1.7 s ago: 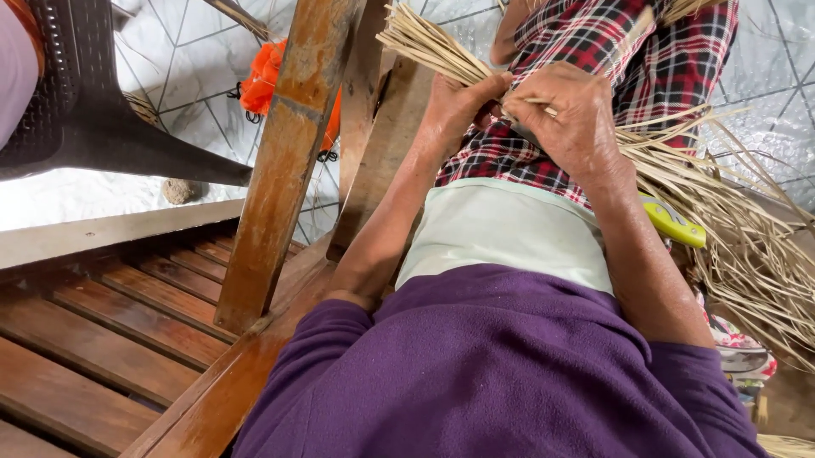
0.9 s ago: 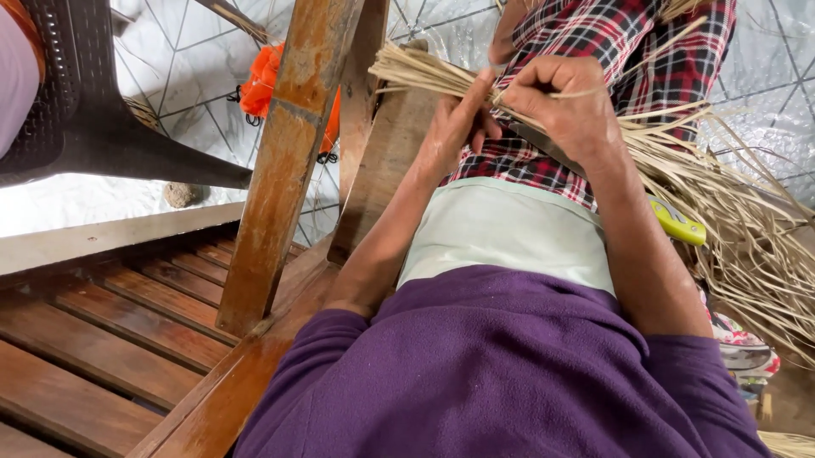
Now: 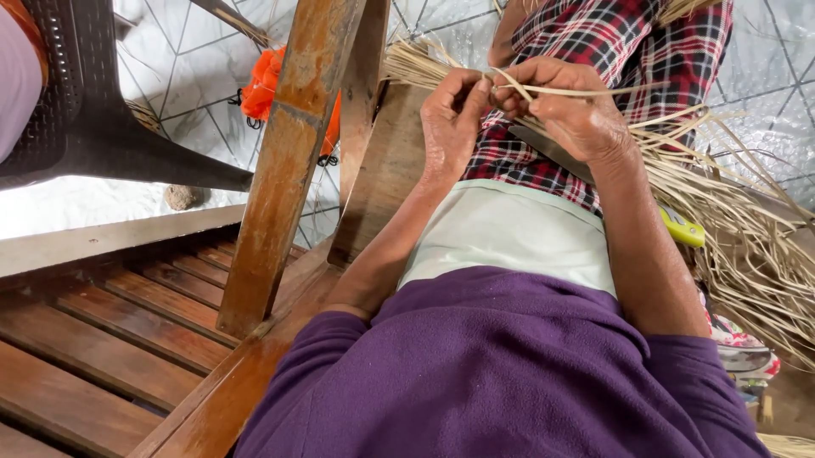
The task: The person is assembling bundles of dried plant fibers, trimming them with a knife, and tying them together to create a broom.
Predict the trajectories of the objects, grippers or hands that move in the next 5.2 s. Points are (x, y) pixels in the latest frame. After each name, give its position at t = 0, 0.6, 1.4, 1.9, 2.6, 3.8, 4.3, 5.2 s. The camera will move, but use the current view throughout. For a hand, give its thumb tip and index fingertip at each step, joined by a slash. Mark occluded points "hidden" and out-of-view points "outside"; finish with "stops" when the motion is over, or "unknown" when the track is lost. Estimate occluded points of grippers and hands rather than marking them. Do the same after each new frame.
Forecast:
thin fiber tying strand: (528, 88) (487, 98) (494, 98) (500, 97) (503, 80) (492, 92) stops
left hand: (486, 82)/(487, 93) (494, 104)/(497, 101) (490, 98)/(488, 92) (508, 110)/(502, 109) (465, 119)/(453, 130) (448, 293)/(478, 276) (438, 291)/(468, 281) (466, 283)/(501, 269)
right hand: (528, 106)/(498, 85) (488, 87)/(483, 87) (509, 102)/(503, 98) (510, 100)/(508, 96) outside (523, 178)/(521, 169) (528, 172)/(525, 163) (535, 173)/(535, 167)

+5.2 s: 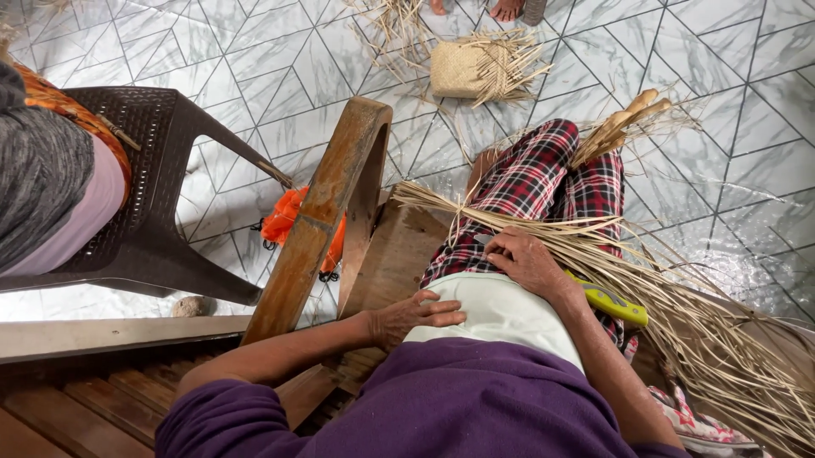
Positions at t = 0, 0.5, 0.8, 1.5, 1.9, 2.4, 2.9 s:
left hand: (438, 340)/(465, 326) (420, 343)/(443, 330) (409, 369)/(438, 344) (412, 356)/(437, 347) (415, 356)/(439, 337) (424, 350)/(446, 334) (418, 220)/(412, 207)

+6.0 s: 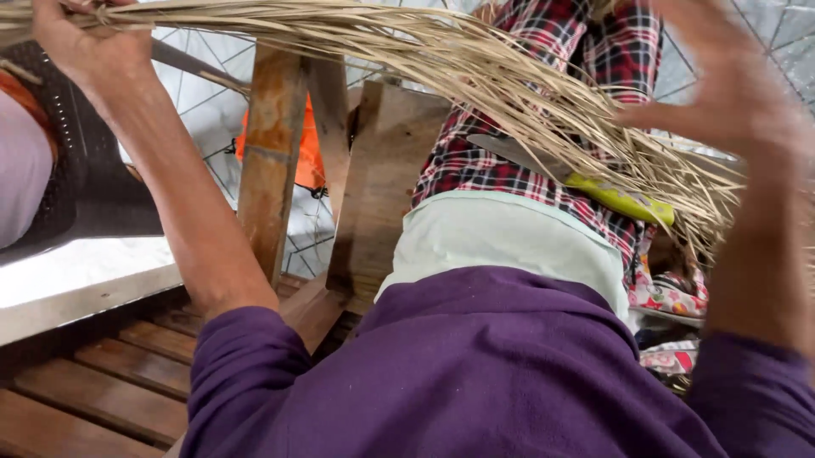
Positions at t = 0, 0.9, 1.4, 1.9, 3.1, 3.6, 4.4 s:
long bundle of thin dried fiber strips: (471, 70) (487, 115) (622, 97) (650, 164) stops
thin fiber tying strand: (102, 17) outside (315, 43) (432, 115) stops
left hand: outside/(72, 23) outside outside/(295, 30) (407, 91)/(415, 102) (406, 120)/(400, 107) (420, 132)/(418, 126) (426, 136)/(429, 131)
right hand: (616, 123)/outside (481, 126)/(501, 130) unknown

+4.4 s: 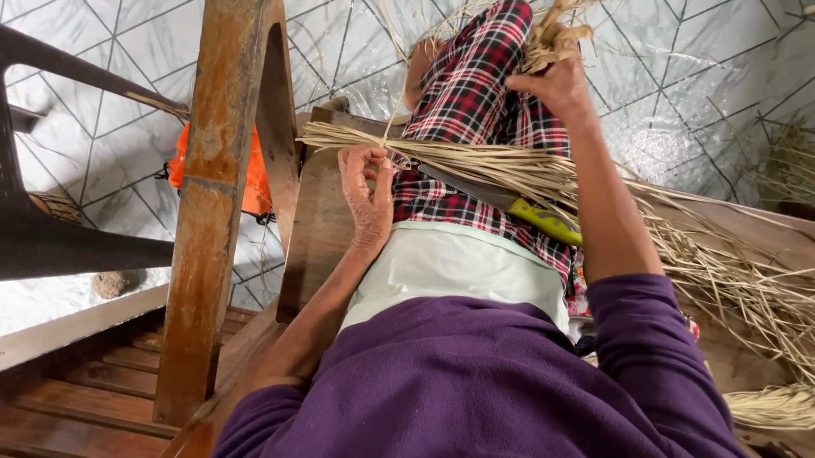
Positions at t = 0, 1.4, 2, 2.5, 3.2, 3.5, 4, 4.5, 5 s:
bunch of broad dried leaves: (548, 41) (561, 38) (571, 35) stops
single long dried leaf strip: hidden hidden hidden (639, 22) (650, 43) (645, 48) (629, 60) (618, 67) (617, 95)
left hand: (385, 161)/(387, 157) (387, 165)/(389, 162) (391, 165)/(393, 161) (465, 148)/(470, 150) (484, 137)/(497, 145) (485, 141)/(497, 148) (477, 150)/(488, 160) (475, 151)/(487, 159) (490, 154)/(503, 167)
right hand: (503, 81)/(540, 54) (540, 35)/(552, 34) (567, 98)/(592, 54) (663, 8)/outside (696, 40)/(678, 39) (671, 49)/(676, 42) (680, 59)/(664, 57) (652, 71)/(644, 65) (677, 111)/(663, 108)

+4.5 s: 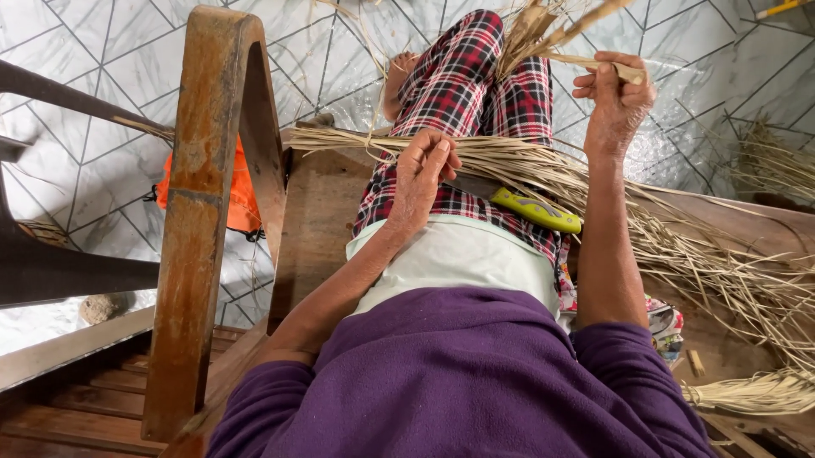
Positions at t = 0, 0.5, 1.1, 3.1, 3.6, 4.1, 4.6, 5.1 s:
single long dried leaf strip: (573, 60) (570, 82) (463, 115) (600, 266) (590, 206) (585, 138) (525, 116) (539, 115)
left hand: (444, 142)/(456, 149) (458, 143)/(472, 155) (458, 143)/(503, 178) (419, 287)/(432, 276) (381, 209)/(372, 204) (431, 185)/(414, 188) (475, 183)/(462, 170) (467, 184)/(465, 182)
right hand: (603, 62)/(597, 57) (624, 92)/(612, 90) (462, 249)/(441, 245) unknown

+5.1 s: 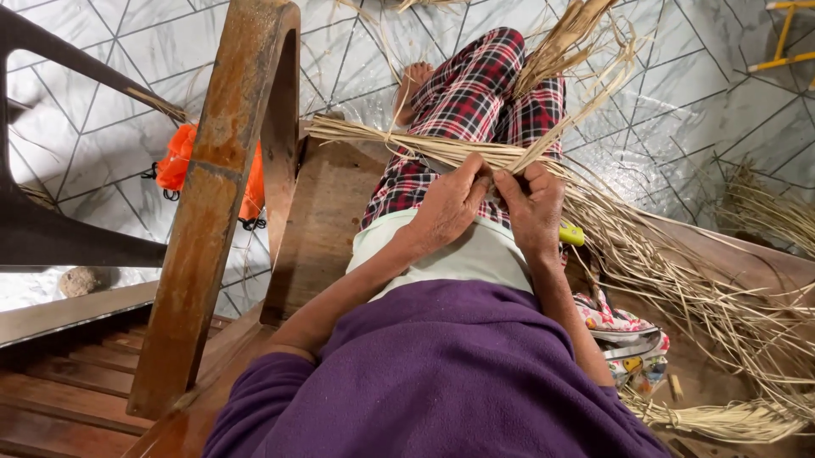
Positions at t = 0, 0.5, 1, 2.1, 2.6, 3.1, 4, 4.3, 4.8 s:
bunch of broad dried leaves: (560, 45) (560, 45) (560, 45) (560, 45) (560, 45) (543, 44) (647, 15) (545, 92) (569, 58)
single long dried leaf strip: (567, 125) (577, 122) (573, 114) (586, 218) (573, 216) (558, 219) (564, 224) (542, 227) (548, 225)
left hand: (489, 184)/(487, 183) (491, 180)/(490, 190) (499, 172)/(491, 194) (493, 205)/(474, 214) (486, 206)/(475, 206) (484, 211)/(474, 208) (484, 213)/(473, 215) (481, 217)/(468, 220) (484, 220)/(470, 222)
right hand: (494, 168)/(492, 179) (492, 176)/(496, 189) (499, 170)/(502, 183) (700, 198)/(691, 213) (602, 90)/(657, 13) (510, 77)/(522, 39) (599, 8)/(607, 1) (545, 72)/(549, 76) (523, 82)/(538, 78)

